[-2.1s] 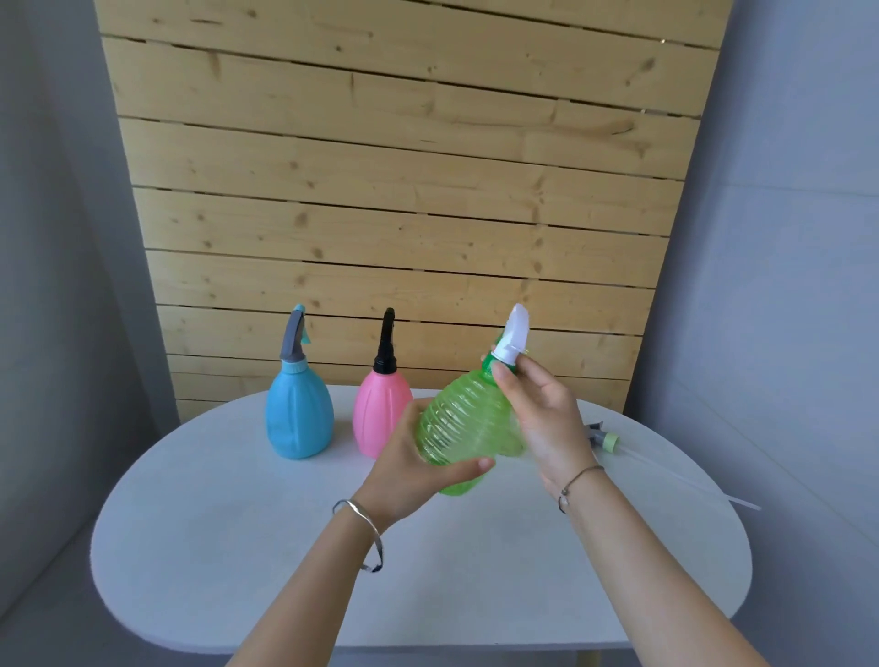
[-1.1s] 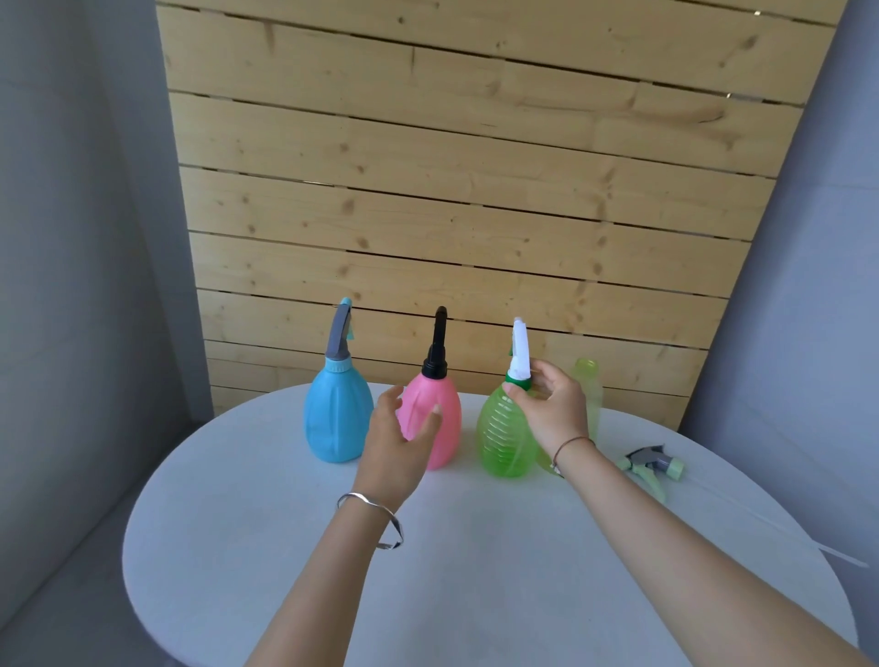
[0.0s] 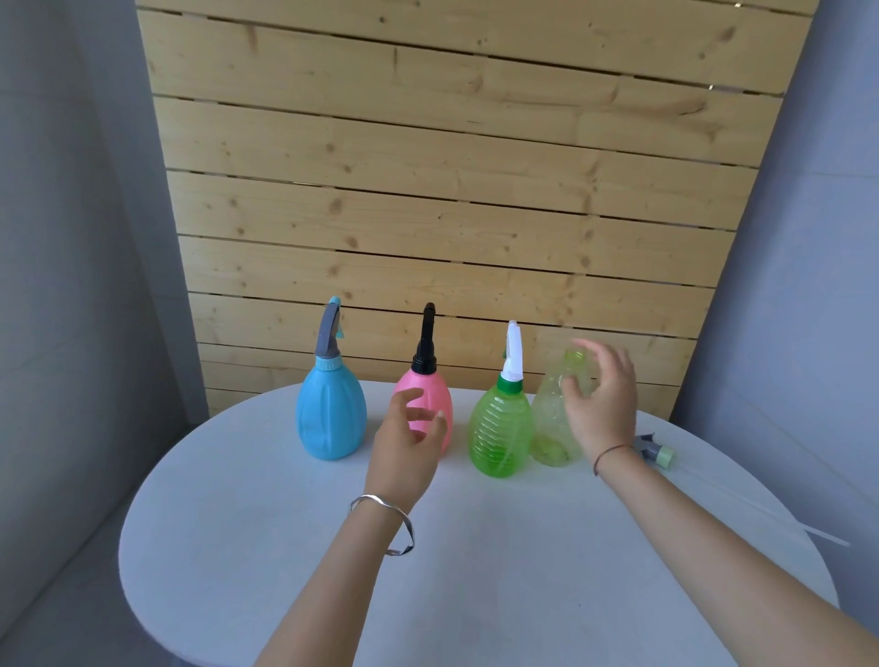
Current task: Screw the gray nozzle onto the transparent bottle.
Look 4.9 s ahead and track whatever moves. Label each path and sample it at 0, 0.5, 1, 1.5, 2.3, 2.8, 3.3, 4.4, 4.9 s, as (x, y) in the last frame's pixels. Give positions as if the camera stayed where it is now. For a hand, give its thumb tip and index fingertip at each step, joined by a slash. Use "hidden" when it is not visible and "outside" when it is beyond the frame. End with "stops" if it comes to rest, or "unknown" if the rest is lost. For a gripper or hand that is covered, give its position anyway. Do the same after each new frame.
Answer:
transparent yellowish bottle: (558, 413) (596, 425) (694, 488) (707, 470) (699, 491) (667, 545) (685, 543) (601, 479) (599, 485)
gray spray nozzle with pale green trigger and tube: (648, 448) (648, 448) (648, 448) (644, 447) (746, 333) (866, 276) outside (839, 313) (825, 321)
left hand: (439, 411)/(422, 387) (503, 421)/(491, 403) (644, 507)/(596, 449) (649, 490)/(601, 443) (623, 501)/(580, 439) (593, 546)/(568, 471) (601, 551)/(575, 469) (560, 481)/(507, 428) (561, 485)/(507, 430)
right hand: (571, 377)/(571, 338) (580, 370)/(586, 357) (659, 401)/(652, 403) (659, 449)/(671, 444) (733, 361)/(726, 381) (827, 318)/(800, 323) (840, 316)/(811, 314) (769, 324)/(756, 304) (759, 331)/(747, 312)

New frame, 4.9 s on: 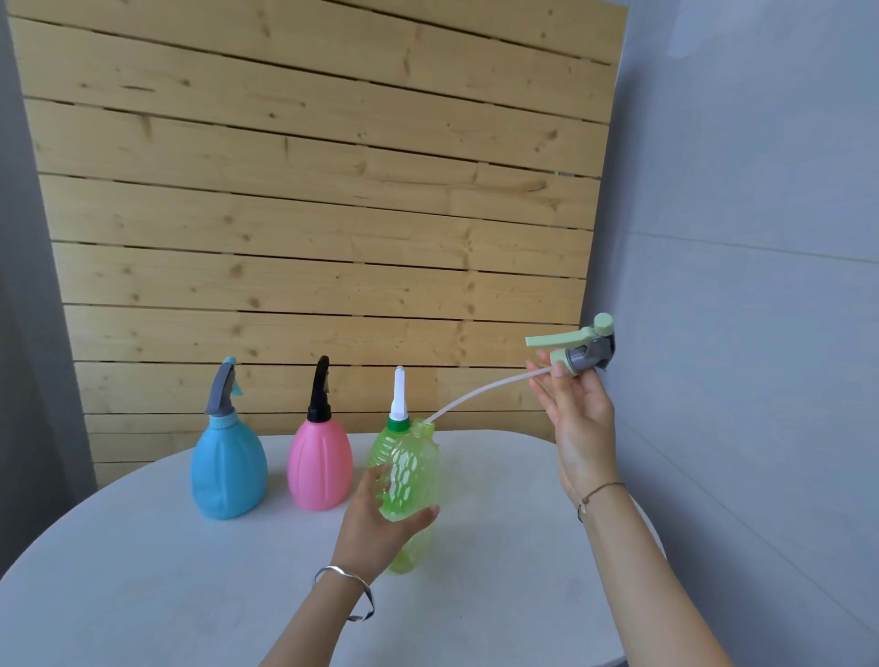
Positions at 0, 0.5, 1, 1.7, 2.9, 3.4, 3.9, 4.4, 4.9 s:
transparent yellowish bottle: (411, 491) (439, 498) (438, 519) (432, 523) (430, 527) (431, 529) (429, 528) (428, 529) (435, 515)
gray spray nozzle with pale green trigger and tube: (589, 352) (472, 397) (443, 428) (444, 426) (441, 436) (440, 436) (437, 435) (438, 437) (481, 393)
left hand: (438, 508)/(395, 464) (467, 522)/(430, 468) (464, 549)/(434, 496) (450, 418)/(453, 406) (439, 425)/(444, 415) (438, 425)/(445, 416) (438, 425)/(445, 414) (437, 426)/(442, 413) (465, 527)/(447, 476)
right hand: (556, 362)/(548, 348) (459, 423)/(457, 404) (433, 454)/(431, 433) (427, 459)/(435, 441) (427, 460)/(418, 439) (421, 465)/(429, 448) (424, 473)/(419, 445) (418, 468)/(426, 446) (473, 416)/(465, 417)

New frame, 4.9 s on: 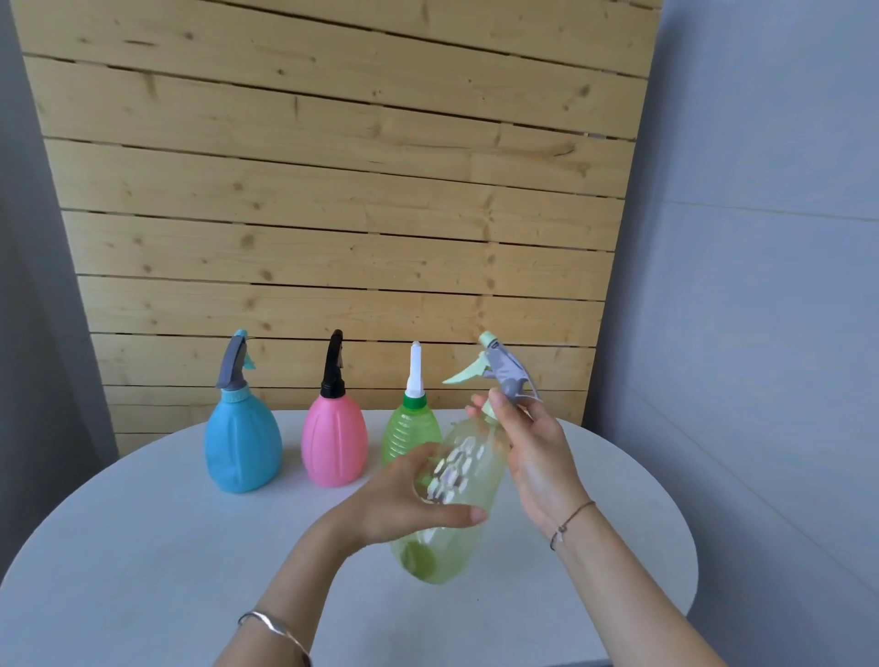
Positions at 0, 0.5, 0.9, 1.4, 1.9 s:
transparent yellowish bottle: (453, 498) (442, 498) (444, 463) (493, 426) (487, 439)
gray spray nozzle with pale green trigger and tube: (504, 370) (496, 366) (485, 340) (502, 340) (497, 356)
left hand: (485, 511)/(466, 457) (472, 500)/(476, 474) (477, 473)/(455, 417) (423, 449)/(384, 408) (422, 451)/(380, 406)
right hand: (496, 394)/(486, 396) (483, 401)/(464, 389) (450, 439)/(446, 407) (480, 410)/(503, 379) (471, 422)/(500, 393)

